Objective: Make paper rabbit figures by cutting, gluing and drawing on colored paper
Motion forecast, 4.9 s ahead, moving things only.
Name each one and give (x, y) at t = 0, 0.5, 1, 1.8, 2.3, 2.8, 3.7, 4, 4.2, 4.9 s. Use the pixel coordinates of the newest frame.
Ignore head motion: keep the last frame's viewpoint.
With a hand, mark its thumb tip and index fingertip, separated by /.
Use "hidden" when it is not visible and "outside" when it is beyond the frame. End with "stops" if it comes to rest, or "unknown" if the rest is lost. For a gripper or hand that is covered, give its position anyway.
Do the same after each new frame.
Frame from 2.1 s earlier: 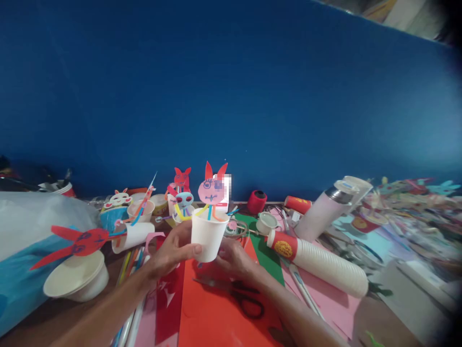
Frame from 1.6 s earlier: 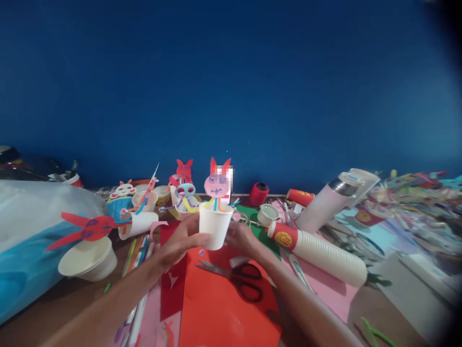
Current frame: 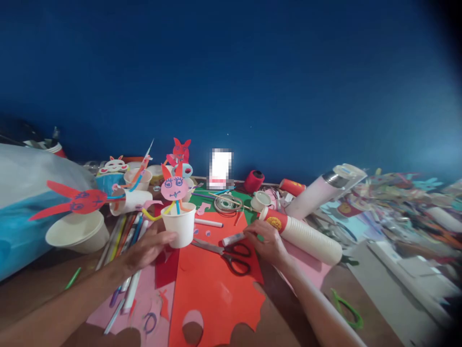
white paper cup with pink rabbit face: (178, 217) (182, 221) (177, 217) (168, 211) (176, 222) (181, 226) (183, 214) (185, 216) (192, 221) (187, 215)
glue stick: (233, 239) (231, 240) (226, 237) (221, 234) stops
white marker pen: (209, 223) (209, 223) (209, 223) (202, 217) (207, 214) (211, 207) (228, 206) (231, 203) (240, 201) (241, 202)
right hand: (246, 233)/(244, 235) (238, 243)/(234, 237) (233, 240)/(231, 239) (212, 221)/(208, 219) (207, 215)/(203, 215) (221, 202)/(213, 205) (232, 198)/(224, 205) (237, 196)/(229, 200) (242, 194)/(235, 200) (244, 193)/(236, 199)

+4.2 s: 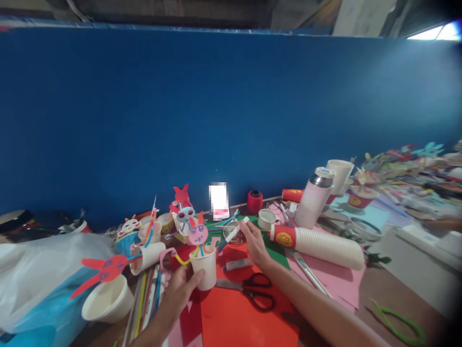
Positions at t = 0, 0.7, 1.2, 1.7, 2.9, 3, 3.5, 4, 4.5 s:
white paper cup with pink rabbit face: (203, 261) (197, 256) (199, 254) (210, 269) (210, 290) (208, 291) (204, 293) (205, 286) (212, 274)
white marker pen: (235, 231) (236, 232) (235, 233) (242, 224) (217, 244) (217, 242) (238, 217) (241, 279) (235, 288)
left hand: (206, 271)/(207, 258) (201, 264)/(202, 255) (198, 264)/(200, 253) (208, 276)/(212, 268) (206, 267)/(205, 279) (205, 267)/(205, 280) (200, 304)/(207, 307) (195, 297)/(192, 310) (212, 285)/(208, 272)
right hand: (241, 222)/(237, 228) (242, 220)/(238, 227) (241, 221)/(238, 228) (248, 215)/(244, 220) (209, 247)/(208, 258) (208, 246)/(208, 259) (238, 214)/(233, 219) (232, 285)/(229, 277) (232, 291)/(222, 284)

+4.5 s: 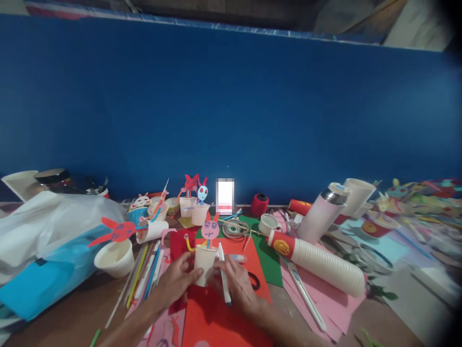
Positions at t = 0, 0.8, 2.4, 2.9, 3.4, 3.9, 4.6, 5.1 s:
white paper cup with pink rabbit face: (206, 258) (202, 262) (208, 279) (211, 252) (208, 248) (210, 253) (209, 248) (208, 248)
white marker pen: (224, 274) (243, 258) (204, 210) (247, 234) (240, 248) (236, 254) (230, 283) (226, 284)
paper cup with light blue rabbit face: (201, 205) (201, 205) (186, 216) stops
left hand: (204, 268)/(202, 256) (200, 275)/(205, 261) (200, 299)/(212, 272) (210, 260)/(214, 248) (209, 255)/(210, 247) (213, 262)/(212, 253) stops
right hand: (221, 278)/(213, 269) (235, 258)/(226, 252) (198, 227)/(194, 218) (250, 229)/(239, 221) (230, 248)/(233, 232) (224, 258)/(230, 236) (219, 288)/(213, 269) (215, 296)/(212, 269)

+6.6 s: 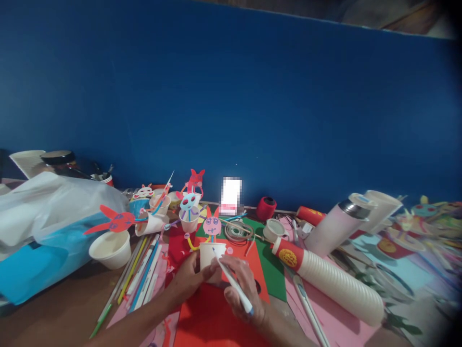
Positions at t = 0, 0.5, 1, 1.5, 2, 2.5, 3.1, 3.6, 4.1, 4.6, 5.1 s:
white paper cup with pink rabbit face: (212, 251) (211, 255) (212, 255) (208, 250) (200, 239) (199, 235) (199, 235) (206, 242) (213, 252) (250, 232) (260, 237)
white marker pen: (234, 283) (248, 253) (248, 236) (257, 225) (254, 223) (232, 240) (239, 238) (244, 231) (239, 234) (268, 218) (268, 222)
left hand: (214, 264)/(214, 251) (213, 266)/(211, 252) (213, 265)/(212, 255) (211, 263)/(208, 253) (206, 253)/(203, 238) (203, 248)/(200, 232) (202, 249)/(200, 233) (207, 257)/(206, 239) (213, 271)/(211, 248) (200, 251)/(201, 255) (195, 268)/(190, 269)
right hand: (227, 292)/(223, 262) (241, 252)/(238, 239) (242, 250)/(244, 222) (255, 234)/(247, 224) (252, 238)/(245, 235) (227, 261)/(229, 256) (237, 257)/(238, 256) (235, 245)/(230, 241) (230, 251)/(226, 248) (263, 231)/(261, 232) (270, 237)/(268, 239)

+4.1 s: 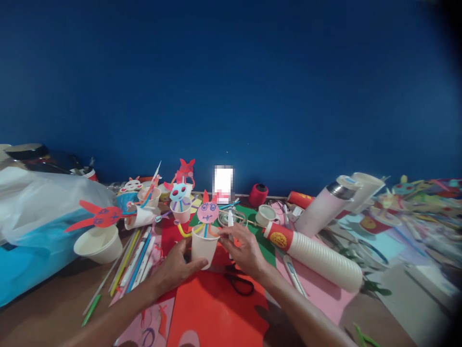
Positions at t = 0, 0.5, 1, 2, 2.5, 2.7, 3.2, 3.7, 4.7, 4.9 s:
white paper cup with pink rabbit face: (205, 241) (242, 219) (252, 223) (253, 216) stops
white marker pen: (230, 222) (260, 203) (261, 207) (227, 226) (226, 227) (224, 228) (224, 229) (225, 219) (224, 232) (223, 236)
left hand: (205, 258)/(203, 237) (192, 241)/(194, 244) (188, 257)/(183, 259) unknown
right hand: (222, 238)/(218, 236) (254, 218)/(252, 218) (261, 223)/(259, 225) (232, 238)/(222, 229) (234, 233)/(230, 224) (232, 234)/(231, 232) (230, 235)/(230, 234) (231, 227)/(228, 226) unknown

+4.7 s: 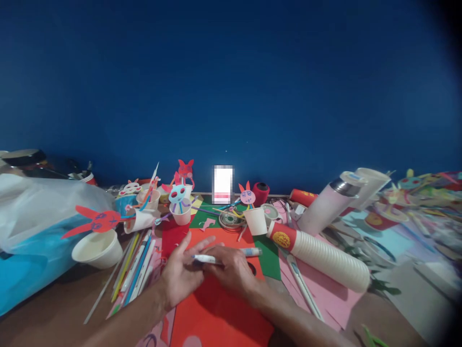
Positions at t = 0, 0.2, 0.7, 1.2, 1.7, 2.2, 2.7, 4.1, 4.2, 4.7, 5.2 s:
white marker pen: (222, 236) (222, 241) (216, 234) (212, 238) (214, 249) (231, 238) (239, 238) stops
small red paper circle: (197, 265) (197, 265) (197, 265) (197, 265) (197, 265) (197, 265) (197, 265) (201, 258) (202, 255) (203, 252) (205, 252)
left hand: (198, 236)/(214, 239) (210, 247)/(212, 241) (197, 230)/(197, 233) (201, 234)/(202, 235) (205, 242)/(205, 246) (190, 227)/(193, 229) (193, 242)/(196, 245) (196, 261)/(191, 264) (199, 255)/(196, 260) (200, 249)/(206, 249) (207, 258)/(210, 255)

